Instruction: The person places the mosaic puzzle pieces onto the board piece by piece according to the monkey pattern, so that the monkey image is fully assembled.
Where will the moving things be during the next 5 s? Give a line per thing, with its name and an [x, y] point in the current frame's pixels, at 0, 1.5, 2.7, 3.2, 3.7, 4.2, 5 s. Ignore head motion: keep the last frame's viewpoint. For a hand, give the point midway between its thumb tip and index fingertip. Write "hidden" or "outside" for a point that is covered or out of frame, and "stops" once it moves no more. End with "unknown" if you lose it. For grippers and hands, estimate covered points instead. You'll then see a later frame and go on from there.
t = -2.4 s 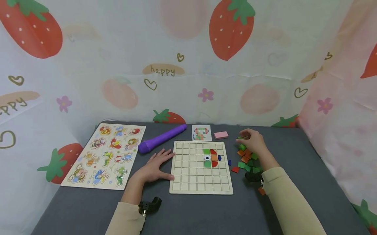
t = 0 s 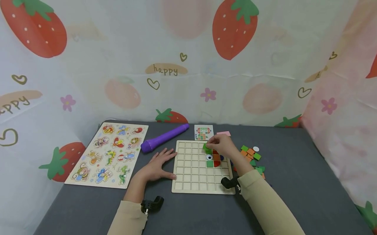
light green square tile: [244, 148] [244, 148] [244, 148] [242, 145] [235, 139] [219, 139] [195, 146]
right hand: [203, 144] [210, 143] [238, 142] [235, 143] [229, 140] [216, 137] [194, 143]

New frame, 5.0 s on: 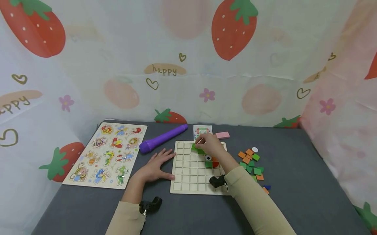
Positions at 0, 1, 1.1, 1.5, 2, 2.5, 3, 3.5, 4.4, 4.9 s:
dark green square tile: [249, 169] [249, 169] [249, 169] [249, 169] [249, 169] [249, 169] [249, 168] [249, 164] [241, 152] hidden
right hand: [192, 144] [199, 143] [201, 143] [212, 144] [231, 146] [243, 157] [242, 166] [242, 164] [233, 150] [230, 165]

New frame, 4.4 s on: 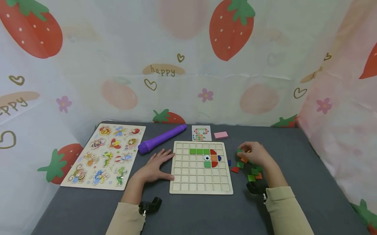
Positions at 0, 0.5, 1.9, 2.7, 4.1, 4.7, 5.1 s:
dark green square tile: [240, 151] hidden hidden [237, 159] stops
red quarter-circle tile: [235, 170] [235, 169] [203, 147] [186, 152] stops
right hand: [232, 149] [229, 165] [201, 144] [184, 147] [213, 147] [235, 145] [234, 151]

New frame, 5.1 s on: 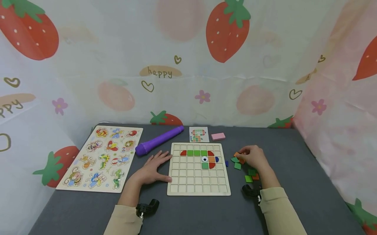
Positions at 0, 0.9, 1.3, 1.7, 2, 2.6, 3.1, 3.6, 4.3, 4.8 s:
orange square tile: [237, 155] [231, 145] [219, 145] [207, 148] [197, 151] [184, 156] stops
right hand: [232, 152] [226, 145] [216, 145] [205, 146] [196, 148] [183, 153] [181, 155] [186, 153] [214, 153] [222, 158]

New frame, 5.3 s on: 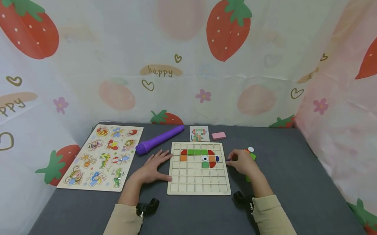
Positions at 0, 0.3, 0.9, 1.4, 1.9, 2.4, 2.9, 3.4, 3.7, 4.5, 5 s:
blue semicircle tile: [227, 160] [222, 155] [191, 151] [178, 157] stops
right hand: [223, 158] [219, 153] [190, 148] [177, 151] [173, 154] [178, 155] [198, 154] [224, 152] [240, 148] [245, 148] [247, 152]

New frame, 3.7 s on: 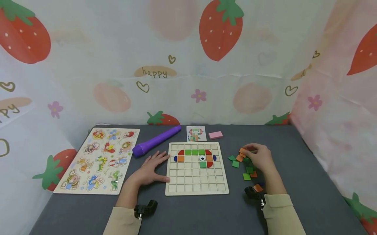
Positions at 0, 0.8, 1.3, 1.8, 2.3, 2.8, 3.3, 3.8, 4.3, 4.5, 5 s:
round white eye tile: [248, 148] [249, 149] [252, 151] [256, 155] [243, 150] [225, 149] [202, 151] [188, 157] stops
right hand: [237, 147] [242, 147] [244, 150] [249, 154] [235, 146] [216, 147] [197, 149] [186, 153] [186, 155] [186, 154] [194, 154]

